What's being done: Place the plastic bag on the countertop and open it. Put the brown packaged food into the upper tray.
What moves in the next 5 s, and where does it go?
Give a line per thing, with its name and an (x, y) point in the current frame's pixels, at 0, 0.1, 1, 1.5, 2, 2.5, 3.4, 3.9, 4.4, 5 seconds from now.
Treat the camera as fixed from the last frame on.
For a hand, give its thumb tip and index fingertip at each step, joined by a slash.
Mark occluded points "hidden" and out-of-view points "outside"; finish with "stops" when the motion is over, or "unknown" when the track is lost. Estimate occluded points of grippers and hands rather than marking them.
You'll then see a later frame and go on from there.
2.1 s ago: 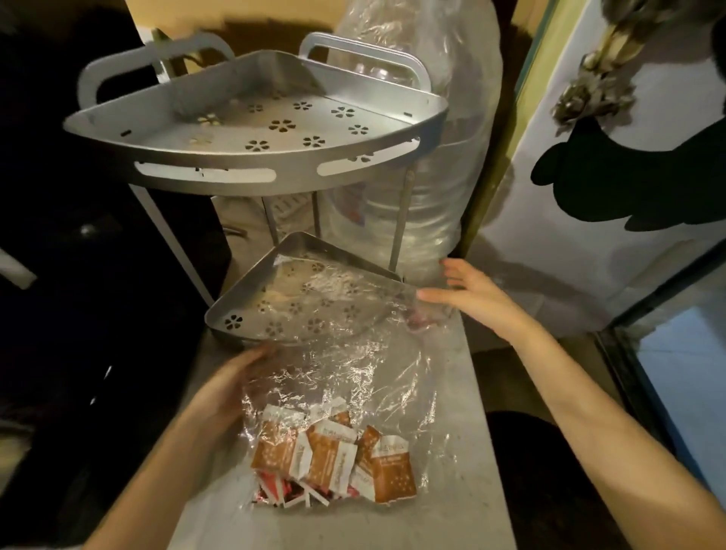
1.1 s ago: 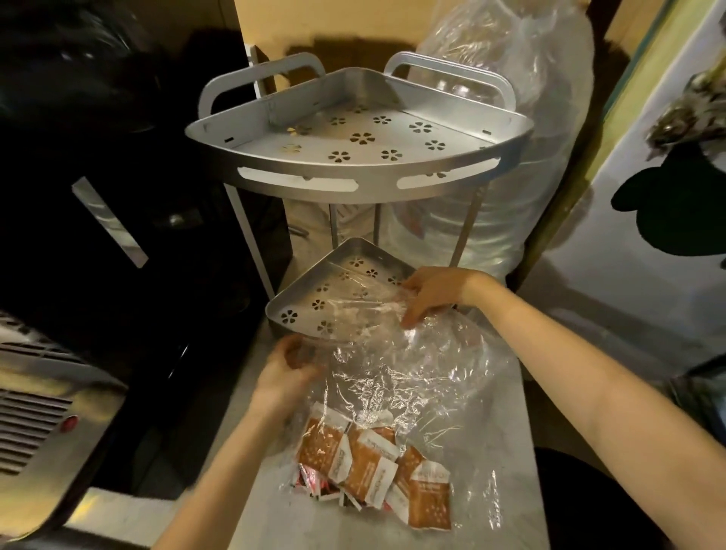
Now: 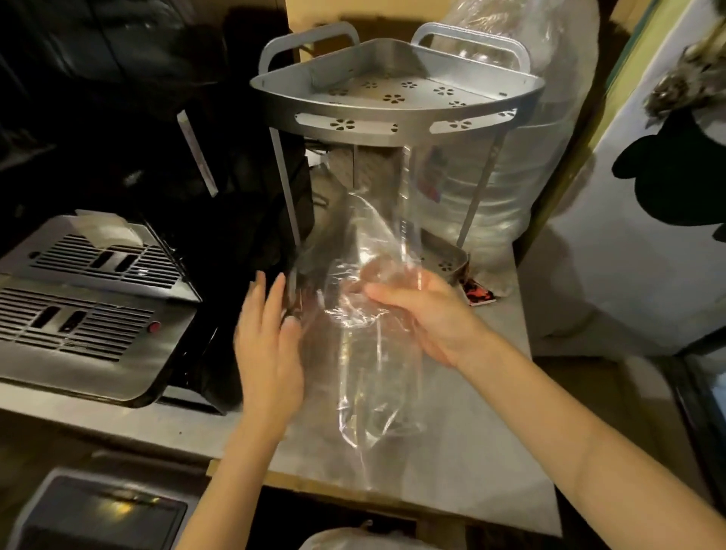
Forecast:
clear plastic bag: (363, 340) (388, 366) (407, 396) (433, 397) (432, 398) (426, 393) (409, 396) (397, 417) (412, 411) (405, 420)
brown and white food packets: (361, 364) (357, 361) (357, 361) (357, 361) (357, 361) (357, 361) (357, 361) (333, 374) (349, 363) (390, 327)
left hand: (286, 314)/(276, 270) (331, 324)/(326, 286) (402, 368)/(399, 352) (460, 351)/(454, 315) (447, 348)/(449, 319) (432, 356)/(433, 321) (370, 364)/(358, 328) (330, 412)/(303, 395) (329, 414)/(326, 380) (358, 341)/(368, 340)
right hand: (366, 301)/(365, 282) (401, 328)/(397, 311) (469, 371)/(480, 339) (463, 308)/(482, 289) (503, 320)/(498, 313) (543, 353)/(548, 343) (410, 320)/(409, 293) (338, 351)/(349, 307) (362, 354)/(368, 339) (416, 325)/(413, 327)

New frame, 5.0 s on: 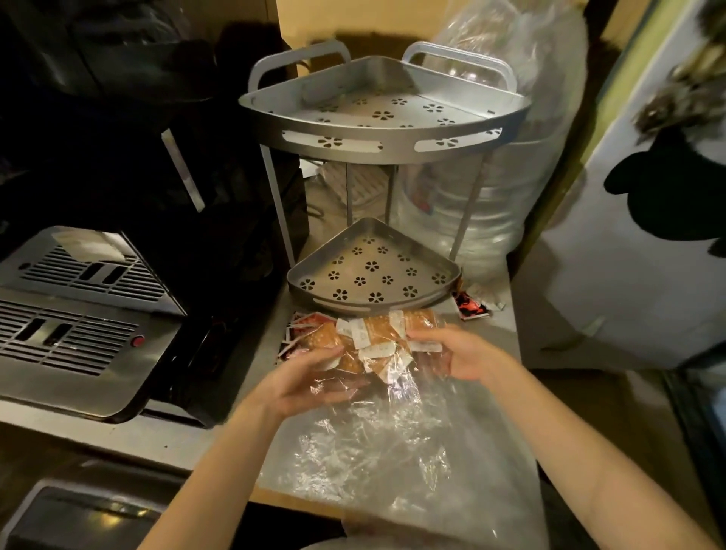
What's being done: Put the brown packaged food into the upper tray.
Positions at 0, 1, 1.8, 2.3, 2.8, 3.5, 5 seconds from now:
clear plastic bag: (391, 437) outside outside outside outside outside outside
brown and white food packets: (374, 344) hidden hidden outside outside outside outside
left hand: (346, 356)/(356, 354) outside outside outside outside outside outside
right hand: (405, 339)/(403, 340) outside outside outside outside outside outside

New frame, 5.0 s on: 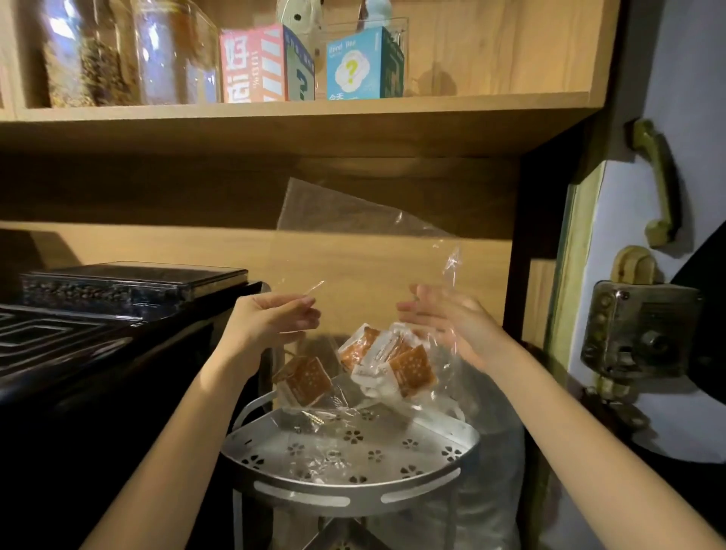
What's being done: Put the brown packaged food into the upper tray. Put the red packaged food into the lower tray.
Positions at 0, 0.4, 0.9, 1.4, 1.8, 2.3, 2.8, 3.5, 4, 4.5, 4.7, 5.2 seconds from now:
clear plastic bag: (363, 312) (355, 314) (348, 297) (370, 266) (367, 267) (361, 252) (363, 216) (404, 365) outside outside outside outside
brown and white food packets: (363, 369) (356, 368) (343, 390) (350, 417) (347, 430) (349, 432) (366, 436) stops
left hand: (312, 299)/(316, 302) (310, 291)/(309, 298) (300, 321)/(301, 319) (317, 278)/(318, 283) (305, 272)/(308, 274) (289, 304)/(291, 302) (294, 267)/(302, 264) (300, 384)/(324, 344) outside outside outside outside
right hand: (417, 291)/(409, 290) (418, 314)/(412, 312) (416, 285)/(409, 290) (446, 288)/(421, 282) (398, 369)/(391, 359) (409, 334)/(395, 340) (459, 276)/(430, 290) (523, 373)/(504, 349) (490, 535)/(465, 483) outside outside outside

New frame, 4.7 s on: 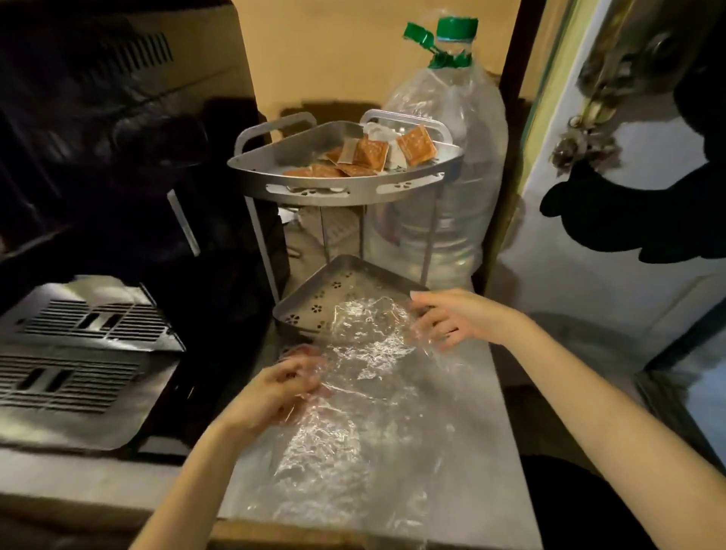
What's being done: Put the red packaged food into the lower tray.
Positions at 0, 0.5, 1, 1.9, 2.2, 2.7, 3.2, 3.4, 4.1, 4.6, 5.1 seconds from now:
clear plastic bag: (363, 414) (329, 432) (323, 430) (303, 436) (302, 422) stops
clear plastic bag: hidden hidden hidden (377, 432) (375, 431) (372, 434) (380, 431) (377, 429) (424, 431) (447, 396) (420, 365)
bunch of red food packets: (304, 369) (304, 369) (304, 369) (304, 369) (304, 369) (304, 369) (304, 369) (304, 369) (350, 382) (352, 375) (355, 366)
left hand: (321, 384)/(329, 368) (278, 420)/(280, 405) (270, 425)/(248, 398) (314, 403)/(304, 368) (313, 405)/(303, 370) (309, 404)/(299, 371) (306, 386)/(288, 360) (310, 376)/(296, 354) (332, 381)/(310, 357) (337, 376)/(319, 352) (349, 335)/(373, 350)
right hand: (406, 301)/(406, 309) (377, 363)/(376, 358) (365, 371)/(365, 365) (352, 384)/(348, 385) (350, 387)/(343, 385) (360, 371)/(356, 372) (416, 376)/(427, 348) (409, 381)/(434, 363) (457, 369)/(445, 377) (442, 318)/(436, 317) (439, 276)/(438, 279)

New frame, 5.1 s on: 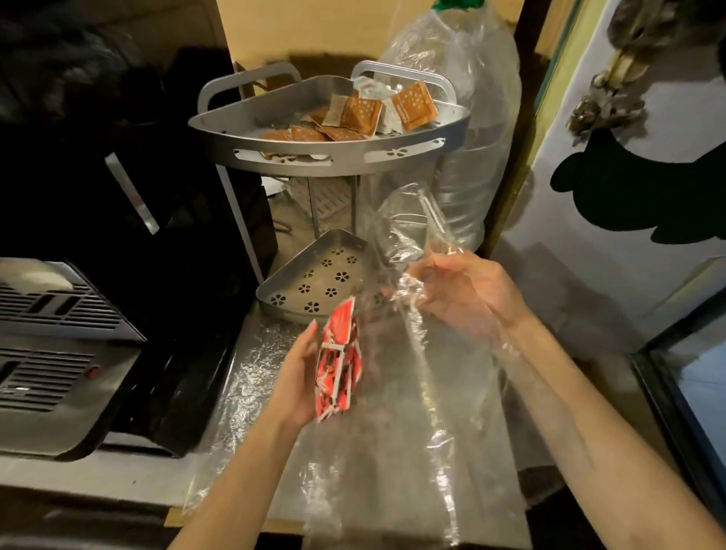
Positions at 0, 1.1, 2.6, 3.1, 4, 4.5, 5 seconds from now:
clear plastic bag: (408, 363) (389, 417) (387, 425) (393, 421) (393, 421) (391, 419) (387, 420)
bunch of red food packets: (338, 358) (316, 364) (321, 368) (321, 368) (321, 368) (314, 368) (326, 352)
left hand: (333, 322)/(360, 338) (338, 341)/(336, 325) (412, 396)/(414, 383) (505, 478)/(512, 425) (337, 379)/(335, 357) (324, 386)/(289, 378) (326, 377)/(311, 353)
right hand: (434, 262)/(432, 265) (419, 353)/(434, 308) (469, 339)/(463, 335) (500, 346)/(484, 353) (376, 347)/(374, 329) (319, 376)/(329, 331) (331, 366)/(340, 326)

